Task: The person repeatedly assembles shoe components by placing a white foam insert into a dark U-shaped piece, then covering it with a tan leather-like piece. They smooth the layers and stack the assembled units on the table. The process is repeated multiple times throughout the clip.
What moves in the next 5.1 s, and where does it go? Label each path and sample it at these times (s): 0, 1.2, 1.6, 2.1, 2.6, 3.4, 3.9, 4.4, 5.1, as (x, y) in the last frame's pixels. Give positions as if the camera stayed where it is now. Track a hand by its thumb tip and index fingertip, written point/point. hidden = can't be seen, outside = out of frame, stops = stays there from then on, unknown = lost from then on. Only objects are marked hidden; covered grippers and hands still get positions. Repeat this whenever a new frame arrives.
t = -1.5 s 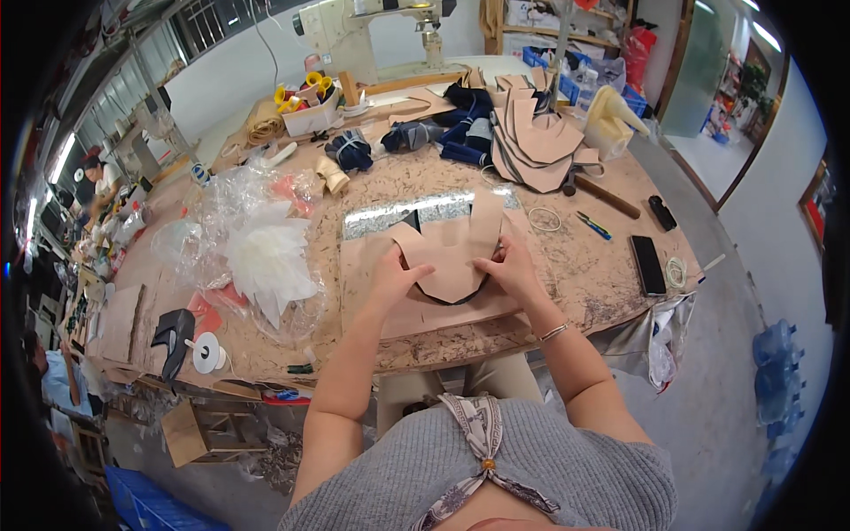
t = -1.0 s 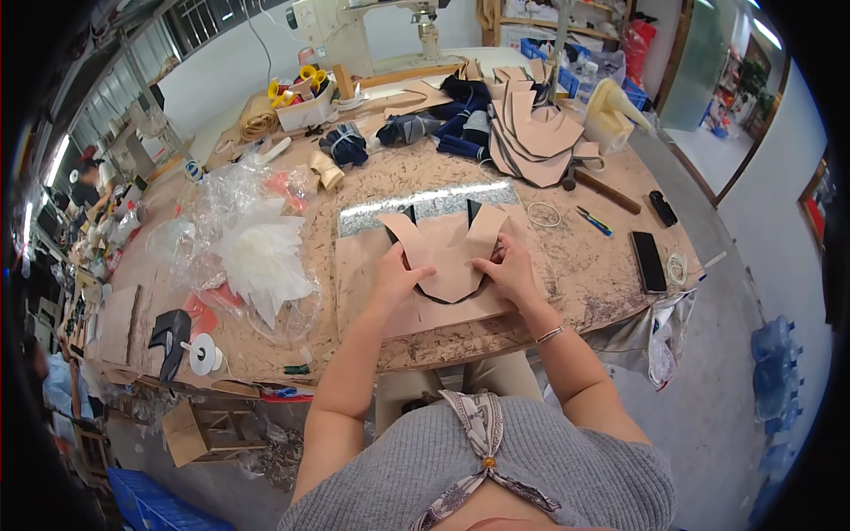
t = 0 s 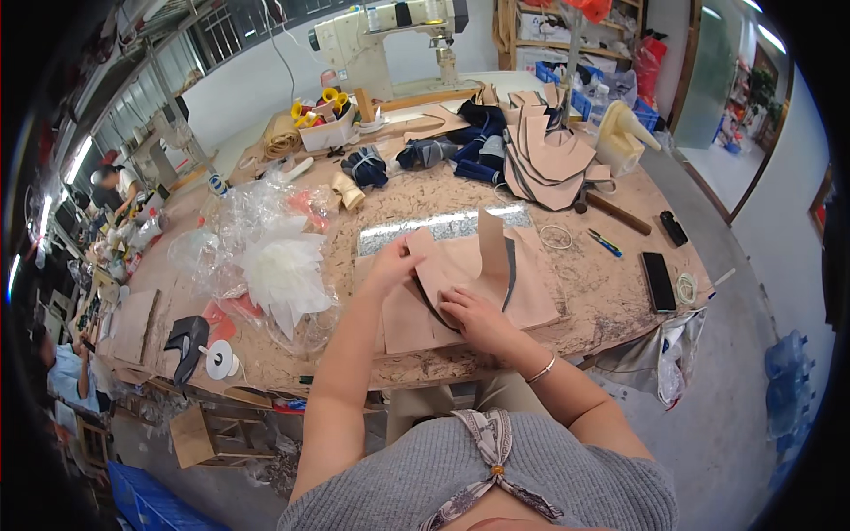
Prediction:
tan U-shaped shoe piece: (458, 285) (474, 280) (474, 299) (456, 289) (454, 282) (451, 278) (452, 273) (450, 271) (459, 274)
left hand: (425, 257)/(423, 240) (466, 260)/(447, 228) (482, 275)/(461, 241) (520, 330)/(485, 280) (523, 327)/(496, 286) (529, 316)/(506, 265) (525, 323)/(519, 273) (528, 321)/(507, 268) unknown
right hand: (458, 320)/(443, 305) (451, 325)/(439, 305) (496, 280)/(493, 272) (499, 258)/(506, 245) (502, 249)/(504, 244) (514, 227)/(521, 223) (485, 279)/(490, 257) (499, 256)/(500, 246) (503, 240)/(508, 237)

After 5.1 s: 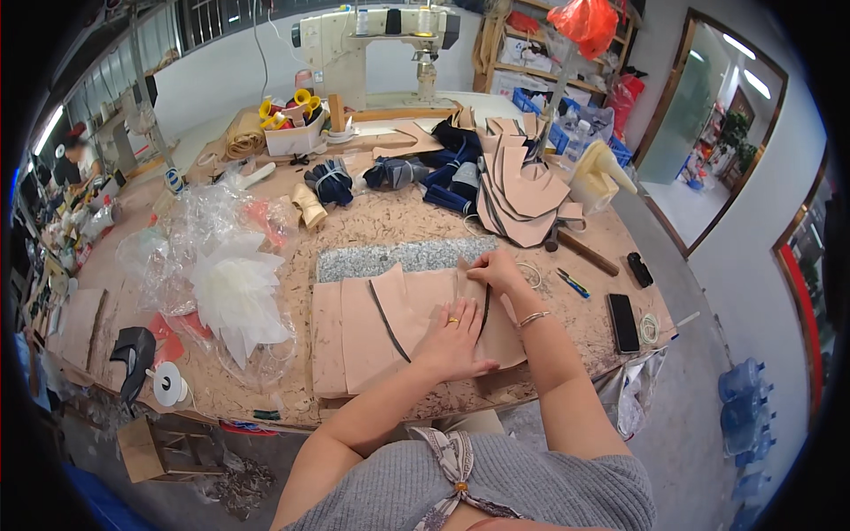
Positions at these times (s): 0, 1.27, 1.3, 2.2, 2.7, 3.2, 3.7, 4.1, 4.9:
tan U-shaped shoe piece: (426, 312) (417, 329) (417, 329) (417, 329) (417, 329) (413, 327) (434, 322) (532, 191) (544, 192)
right hand: (470, 273)/(475, 271) (454, 324)/(462, 262) (450, 326)/(456, 263) (409, 330)/(410, 276) (380, 292)/(397, 250) (411, 250)/(418, 237) (441, 388)/(436, 350) (548, 223)/(539, 206) (364, 356)/(355, 332)

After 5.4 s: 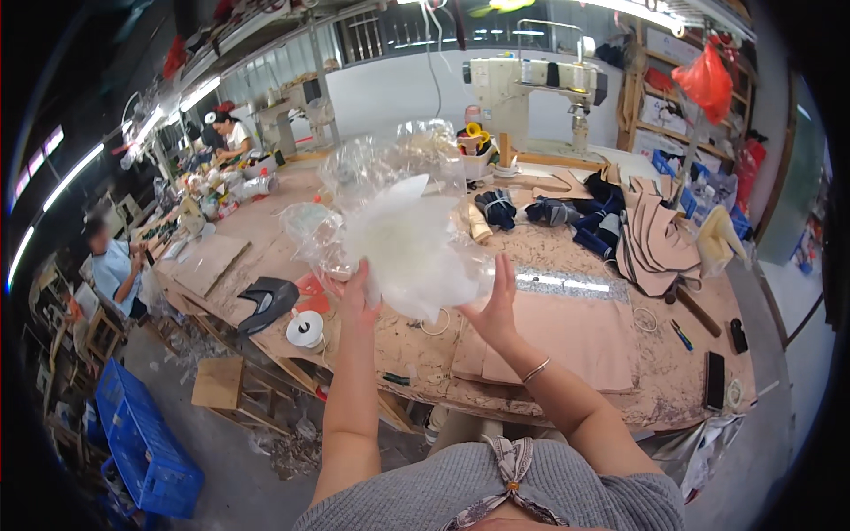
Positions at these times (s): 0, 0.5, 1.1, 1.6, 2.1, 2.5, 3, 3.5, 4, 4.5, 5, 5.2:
clear bag of white foam inserts: (408, 244) (519, 281) (565, 272) (530, 262) (425, 221) (532, 304) (520, 248) (538, 228) (772, 453) hidden (747, 358) hidden
left hand: (367, 259)/(355, 244) (432, 289)/(425, 265) (503, 286)/(510, 277) (505, 271)/(495, 257) (415, 243)/(416, 239) (514, 325)/(514, 310) (518, 285)/(493, 267) (543, 226)/(526, 200) (649, 417)/(676, 406) (612, 414)/(626, 401) stops
right hand: (459, 302)/(489, 259) (567, 265)/(561, 256) (612, 268)/(612, 264) (626, 291)/(625, 282) (626, 261)/(630, 258) (577, 275)/(574, 271) (539, 317)/(569, 282) (564, 352)/(559, 323) unknown

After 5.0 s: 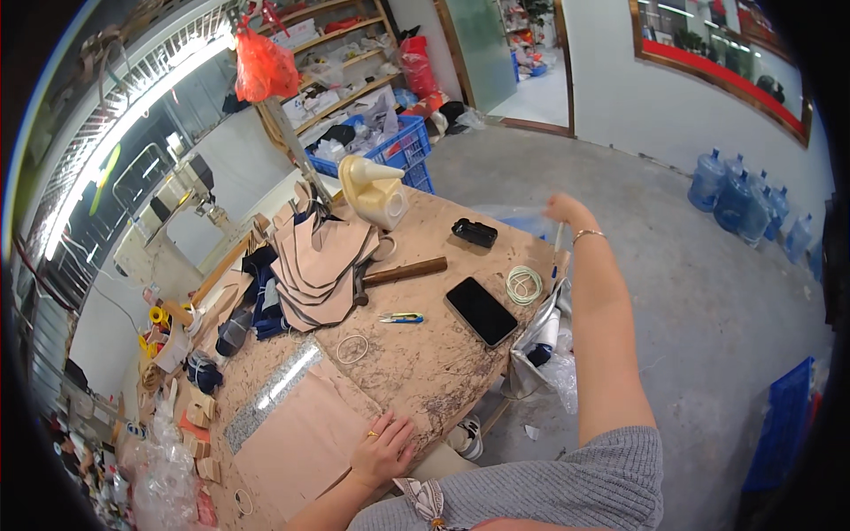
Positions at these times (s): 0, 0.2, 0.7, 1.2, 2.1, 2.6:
crumpled clear plastic film: (162, 478) (162, 478) (162, 478) (162, 478) (252, 466) (281, 470)
left hand: (412, 444)/(411, 426) (415, 445)/(413, 426) (411, 433)/(412, 423) (282, 477)/(276, 469) (332, 484)/(327, 470) (310, 500)/(312, 478)
right hand: (544, 209)/(551, 203) (547, 194)/(554, 185) (398, 389)/(396, 386) (399, 379)/(399, 376) (305, 421)/(290, 416) (331, 449)/(313, 439)

